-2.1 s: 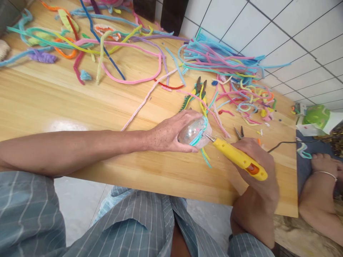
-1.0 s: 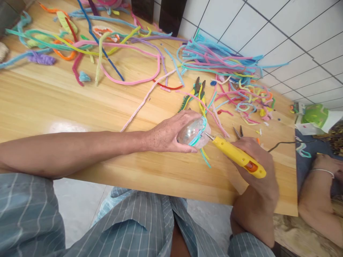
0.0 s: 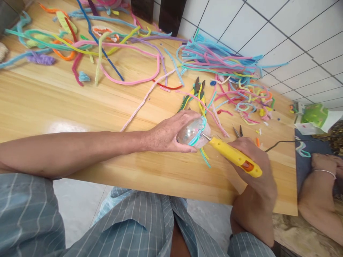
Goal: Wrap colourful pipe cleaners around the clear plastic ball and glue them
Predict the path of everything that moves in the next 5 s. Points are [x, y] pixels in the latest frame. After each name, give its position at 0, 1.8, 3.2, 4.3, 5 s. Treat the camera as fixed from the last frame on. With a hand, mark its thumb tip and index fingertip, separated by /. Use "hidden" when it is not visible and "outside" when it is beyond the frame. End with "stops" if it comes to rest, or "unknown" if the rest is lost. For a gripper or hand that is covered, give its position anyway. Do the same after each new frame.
clear plastic ball wrapped with pipe cleaners: [194, 133] [196, 133] [193, 141] stops
yellow hot glue gun: [235, 156] hidden [292, 164] stops
long pink pipe cleaner: hidden hidden hidden [303, 126] [291, 156]
left hand: [193, 152]/[205, 117] [195, 152]/[203, 119] [190, 157]/[204, 127] stops

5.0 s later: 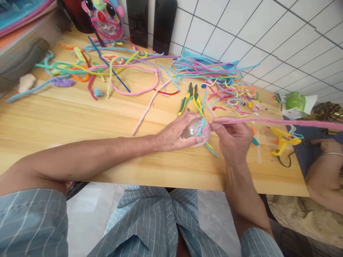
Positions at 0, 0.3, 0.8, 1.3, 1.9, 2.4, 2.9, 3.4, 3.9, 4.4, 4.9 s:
long pink pipe cleaner: [273, 122] [274, 117] [276, 122] [277, 120] [278, 114] [277, 120] [276, 121] [273, 108] [259, 100] [256, 100] [251, 101]
left hand: [199, 142]/[205, 119] [199, 141]/[205, 119] [199, 141]/[205, 119] [199, 141]/[205, 119] [199, 142]/[206, 120] [200, 143]/[206, 121] [202, 137]/[204, 121] [201, 139]/[204, 123] stops
right hand: [209, 122]/[212, 121] [205, 125]/[208, 123] [203, 128]/[206, 126] [204, 128]/[208, 127] [201, 132]/[209, 129] [202, 131]/[207, 129] [204, 131]/[208, 130] [202, 130]/[208, 127] [200, 133]/[207, 123] stops

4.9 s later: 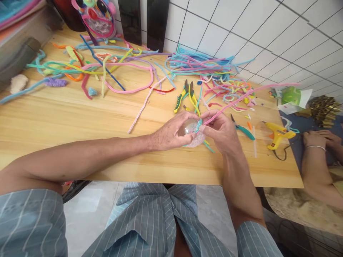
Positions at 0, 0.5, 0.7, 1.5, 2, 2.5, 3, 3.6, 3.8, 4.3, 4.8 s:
long pink pipe cleaner: [244, 95] [237, 92] [240, 95] [234, 96] [236, 97] [235, 97] [235, 97] [232, 100] [232, 99] [231, 101] [228, 103]
left hand: [195, 136]/[200, 121] [193, 138]/[200, 121] [193, 138]/[200, 122] [194, 135]/[200, 123] [193, 139]/[200, 124] [194, 136]/[201, 123] [197, 138]/[199, 121] [194, 142]/[202, 115] [192, 141]/[201, 114] [192, 140]/[203, 116] [191, 142]/[203, 117]
right hand: [194, 129]/[201, 118] [196, 127]/[202, 118] [197, 125]/[202, 118] [196, 123]/[202, 118] [196, 124]/[201, 118] [196, 123]/[202, 117] [196, 123]/[201, 117] [199, 122]/[203, 117] [199, 121]/[203, 118] [202, 114]/[204, 118] [199, 116]/[202, 118]

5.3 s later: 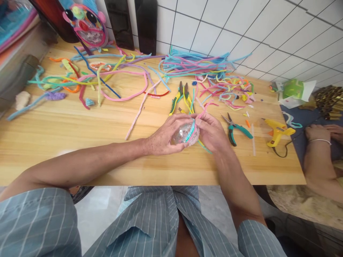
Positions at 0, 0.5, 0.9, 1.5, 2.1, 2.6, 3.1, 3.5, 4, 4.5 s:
long pink pipe cleaner: [210, 106] [210, 106] [209, 109] [209, 108] [212, 109] [215, 108] [207, 101] [217, 108] [229, 104] [232, 113]
left hand: [185, 145]/[195, 122] [186, 145]/[194, 122] [188, 148]/[197, 121] [188, 152]/[198, 121] [190, 151]/[198, 119] [192, 140]/[193, 122] stops
right hand: [194, 119]/[193, 119] [196, 119]/[193, 118] [194, 119]/[193, 118] [192, 119]/[192, 119] [197, 117]/[194, 116] [194, 119]/[193, 117] [189, 126]/[192, 127] [190, 128]/[193, 127] [192, 128]/[194, 130] [191, 133]/[194, 134]

